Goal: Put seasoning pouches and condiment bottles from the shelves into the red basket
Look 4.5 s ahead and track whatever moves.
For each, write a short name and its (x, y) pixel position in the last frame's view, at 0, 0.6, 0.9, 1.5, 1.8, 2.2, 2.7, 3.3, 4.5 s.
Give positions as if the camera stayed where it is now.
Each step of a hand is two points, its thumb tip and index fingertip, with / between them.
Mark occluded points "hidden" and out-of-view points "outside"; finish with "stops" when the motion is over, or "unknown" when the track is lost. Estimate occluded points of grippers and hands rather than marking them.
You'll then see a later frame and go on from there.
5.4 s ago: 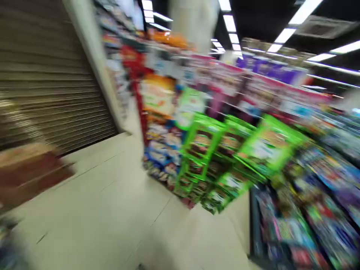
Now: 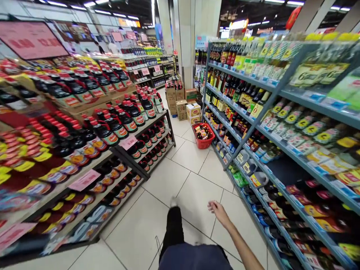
dark bottle with yellow label and red cap: hidden hidden hidden hidden hidden (200, 112) (199, 84) (202, 79) (195, 93)

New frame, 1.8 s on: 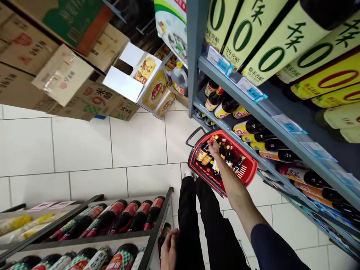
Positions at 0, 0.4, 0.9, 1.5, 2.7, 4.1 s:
left hand: (174, 235)/(178, 232) (177, 219)/(181, 211) unknown
right hand: (205, 143)/(206, 143) (219, 175)/(217, 167) unknown

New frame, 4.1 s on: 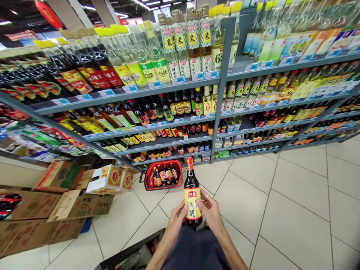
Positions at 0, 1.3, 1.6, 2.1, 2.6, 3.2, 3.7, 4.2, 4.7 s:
dark bottle with yellow label and red cap: (192, 197) (174, 199) (177, 199) (173, 198) (157, 200) (117, 185) (118, 154) (105, 156) (103, 170)
left hand: (188, 202)/(193, 196) (171, 205)/(178, 199) (171, 205)/(179, 200) (169, 202)/(176, 198) (145, 206)/(160, 198) (107, 193)/(126, 184) (110, 156)/(122, 154) (98, 159)/(111, 156) (90, 174)/(106, 172)
right hand: (197, 200)/(198, 186) (180, 202)/(183, 187) (180, 204)/(183, 188) (176, 203)/(180, 185) (162, 199)/(167, 188) (116, 187)/(126, 173) (119, 152)/(126, 147) (105, 155)/(113, 151) (100, 171)/(114, 165)

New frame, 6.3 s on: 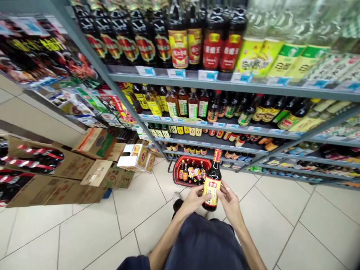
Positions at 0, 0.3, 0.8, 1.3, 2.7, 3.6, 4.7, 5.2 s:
dark bottle with yellow label and red cap: (213, 184) (172, 168) (138, 155) (137, 156) (160, 149) (162, 145) stops
left hand: (211, 195)/(214, 187) (166, 174)/(173, 168) (133, 156)/(140, 155) (133, 158)/(139, 156) (158, 154)/(158, 150) (160, 150)/(161, 151) (154, 152)/(156, 152) (162, 154)/(163, 151)
right hand: (218, 190)/(220, 178) (173, 169)/(180, 161) (138, 154)/(142, 148) (135, 157)/(141, 151) (154, 148)/(156, 148) (156, 145)/(158, 142) (157, 143)/(158, 141) (168, 153)/(169, 151)

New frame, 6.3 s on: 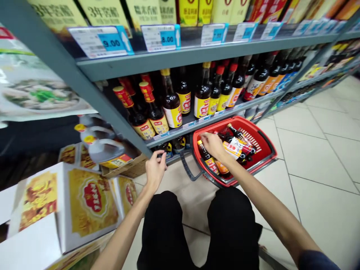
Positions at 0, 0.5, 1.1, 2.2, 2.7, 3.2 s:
dark bottle with orange label and gold cap: (221, 165) (221, 165) (233, 155) (309, 101) hidden hidden
left hand: (166, 153)/(165, 152) (186, 175)/(185, 175) (199, 163)/(199, 159) unknown
right hand: (204, 138)/(201, 136) (216, 150)/(219, 147) (239, 143)/(244, 139) outside/(349, 42) unknown

